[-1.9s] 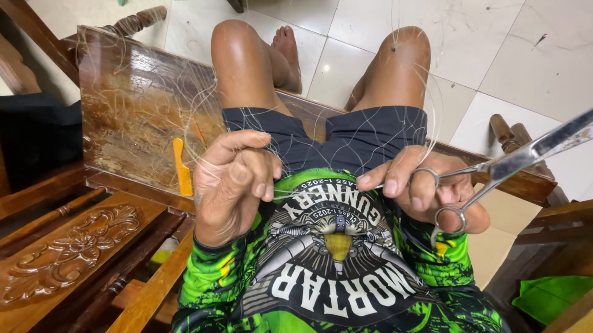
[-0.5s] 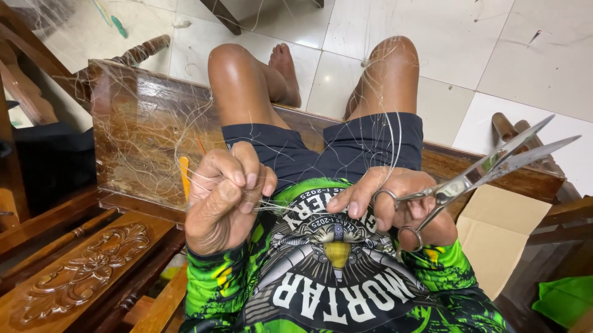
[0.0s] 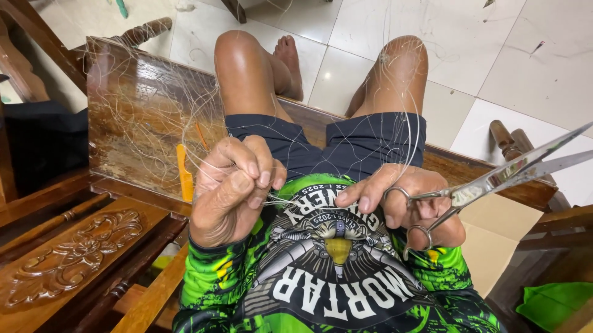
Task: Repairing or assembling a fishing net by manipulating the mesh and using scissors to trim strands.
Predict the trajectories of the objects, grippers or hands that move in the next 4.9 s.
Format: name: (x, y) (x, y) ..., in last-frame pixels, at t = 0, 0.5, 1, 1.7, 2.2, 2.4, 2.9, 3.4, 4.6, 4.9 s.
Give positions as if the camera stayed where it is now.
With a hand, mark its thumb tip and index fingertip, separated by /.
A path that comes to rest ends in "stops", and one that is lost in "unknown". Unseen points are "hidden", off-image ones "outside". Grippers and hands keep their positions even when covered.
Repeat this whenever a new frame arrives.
metal scissors: (473, 191) (474, 191) (474, 189) (473, 192) (473, 191) (473, 190) (471, 188) (468, 189) (435, 176) (377, 188)
clear nylon fishing net: (283, 148) (289, 149) (290, 146) (291, 148) (285, 149) (284, 149) (286, 146) (296, 148) (253, 144) (238, 145)
left hand: (248, 175)/(252, 178) (251, 174)/(253, 176) (251, 176)/(258, 170) (262, 168)/(278, 152) (257, 165)/(271, 155) (257, 168)/(270, 157) (265, 158)/(271, 167) (281, 168)/(294, 119) (252, 179)/(257, 175) (233, 175)/(243, 172)
right hand: (416, 219)/(395, 229) (424, 209)/(385, 230) (424, 211)/(384, 230) (411, 234)/(385, 233) (409, 237)/(387, 234) (409, 246)/(386, 233) (411, 231)/(389, 231) (405, 241)/(386, 231) (383, 219)/(373, 211) (349, 237)/(350, 222)

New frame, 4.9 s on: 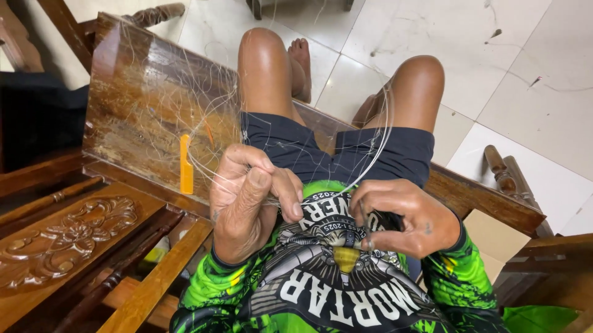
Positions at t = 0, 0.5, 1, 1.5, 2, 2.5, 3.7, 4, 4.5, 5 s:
metal scissors: (396, 201) (322, 209) (373, 164) (497, 154) (458, 137) (555, 169) (574, 192) (583, 203) (579, 215) (564, 190)
clear nylon fishing net: (269, 143) (243, 141) (256, 143) (296, 148) (287, 143) (323, 145) (327, 157) (334, 156) (344, 149) (332, 151)
left hand: (261, 173)/(269, 171) (243, 179)/(250, 175) (236, 176)/(242, 180) (284, 173)/(289, 175) (291, 180)/(297, 183) (287, 166)/(296, 163) (310, 164)/(314, 158) (317, 158)/(319, 158) (337, 162)/(337, 163) (314, 184)/(315, 191)
right hand: (362, 245)/(362, 231) (336, 232)/(339, 214) (353, 216)/(338, 201) (446, 219)/(437, 202) (422, 200)/(393, 197) (498, 251)/(452, 228) (499, 254)/(465, 240) (506, 266)/(471, 250) (500, 268)/(464, 251) (482, 250)/(452, 237)

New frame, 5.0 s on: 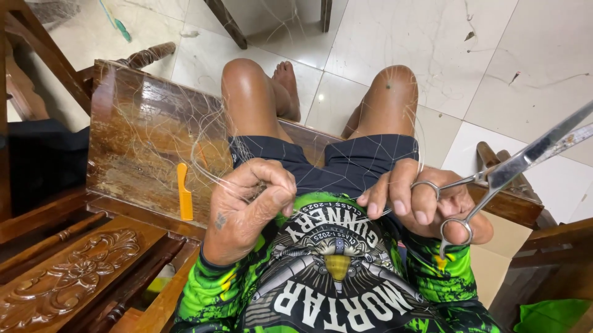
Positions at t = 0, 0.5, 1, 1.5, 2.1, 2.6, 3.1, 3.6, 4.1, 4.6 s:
metal scissors: (511, 168) (435, 187) (311, 197) (310, 193) (302, 191) (304, 190) (404, 163) (439, 175) (429, 172) (428, 180)
clear nylon fishing net: (301, 157) (263, 144) (232, 155) (223, 157) (232, 154) (234, 155) (246, 150) (273, 156) (278, 156) (284, 156)
left hand: (287, 189)/(290, 196) (281, 174)/(285, 179) (260, 185)/(269, 187) (261, 189)/(264, 191) (263, 191)/(269, 188) (272, 197)/(272, 196) (260, 185)/(268, 183) (265, 173)/(272, 168) (265, 195)/(275, 167) (295, 197)/(298, 182)
right hand: (450, 234)/(422, 225) (379, 218)/(380, 205) (321, 223)/(323, 205) (329, 220)/(332, 201) (337, 212)/(340, 196) (333, 204)/(336, 199) (373, 218)/(363, 201) (398, 232)/(387, 216) (388, 226)/(380, 211) (381, 233)/(363, 226)

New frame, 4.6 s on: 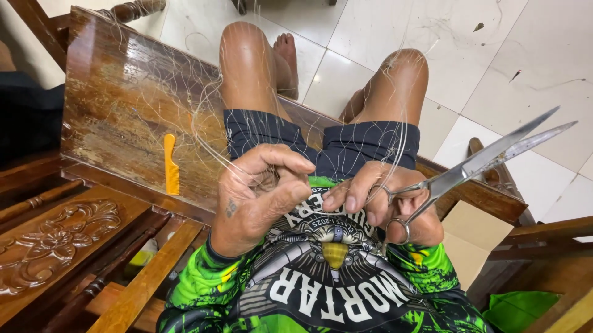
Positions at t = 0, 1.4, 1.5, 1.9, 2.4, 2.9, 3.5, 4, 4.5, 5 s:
metal scissors: (451, 179) (434, 184) (432, 184) (415, 175) (400, 175) (348, 209) (357, 193) (476, 146) (470, 152) (454, 165)
clear nylon fishing net: (296, 139) (288, 138) (289, 137) (279, 135) (259, 141) (250, 144) (228, 137) (285, 142) (299, 139) (305, 135)
left hand: (308, 186)/(309, 169) (306, 176)/(302, 174) (304, 177)/(298, 176) (287, 178)/(285, 171) (278, 193)/(278, 188) (269, 200)/(262, 199) (247, 175)/(241, 172) (281, 173)/(278, 170) (281, 175)/(292, 132) (308, 165)/(303, 155)
right hand: (393, 229)/(375, 220) (390, 209)/(364, 230) (375, 230)/(366, 228) (364, 227)/(351, 219) (346, 217)/(341, 210) (361, 226)/(362, 201) (351, 220)/(352, 200) (432, 211)/(398, 211) (420, 214)/(397, 211) (402, 219)/(385, 218)

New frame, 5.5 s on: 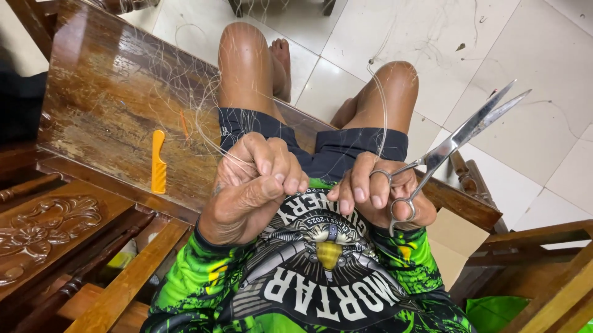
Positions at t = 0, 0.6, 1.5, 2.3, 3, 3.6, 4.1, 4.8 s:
metal scissors: (440, 154) (420, 157) (402, 154) (425, 168) (425, 172) (427, 169) (427, 175) (445, 185)
clear nylon fishing net: (292, 134) (280, 138) (231, 156) (257, 149) (286, 140) (280, 139) (283, 136) (298, 144)
left hand: (280, 183)/(265, 175) (264, 185)/(234, 174) (182, 215)/(154, 205) (243, 198)/(217, 188) (279, 170)/(249, 157) (285, 175)/(268, 140) (287, 174)/(294, 145) (268, 162)/(271, 141)
right hand: (398, 209)/(379, 206) (380, 210)/(382, 199) (358, 220)/(335, 220) (379, 216)/(377, 211) (377, 221)/(360, 211) (376, 222)/(357, 214) (378, 225)/(357, 218) (395, 230)/(374, 222)

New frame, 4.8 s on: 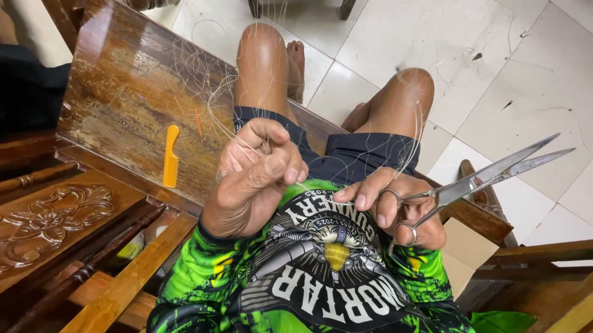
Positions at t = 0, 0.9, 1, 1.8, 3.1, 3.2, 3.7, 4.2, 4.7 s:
metal scissors: (456, 191) (457, 197) (459, 197) (452, 197) (441, 198) (441, 196) (430, 198) (420, 195) (434, 199)
clear nylon fishing net: (310, 143) (303, 146) (303, 146) (312, 138) (312, 123) (309, 123) (309, 122) (309, 126) (303, 129)
left hand: (281, 159)/(284, 139) (292, 158)/(313, 123) (291, 161)/(312, 127) (316, 164)/(317, 169) (322, 167)/(290, 146) (321, 170)/(293, 144) (312, 165)/(285, 145) (322, 172)/(291, 151) (315, 170)/(292, 152)
right hand: (403, 234)/(382, 225) (401, 239)/(382, 229) (403, 239)/(384, 231) (398, 238)/(379, 231) (390, 239)/(397, 192) (391, 238)/(394, 191) (386, 242)/(370, 232) (377, 232)/(365, 226) (384, 238)/(368, 231)

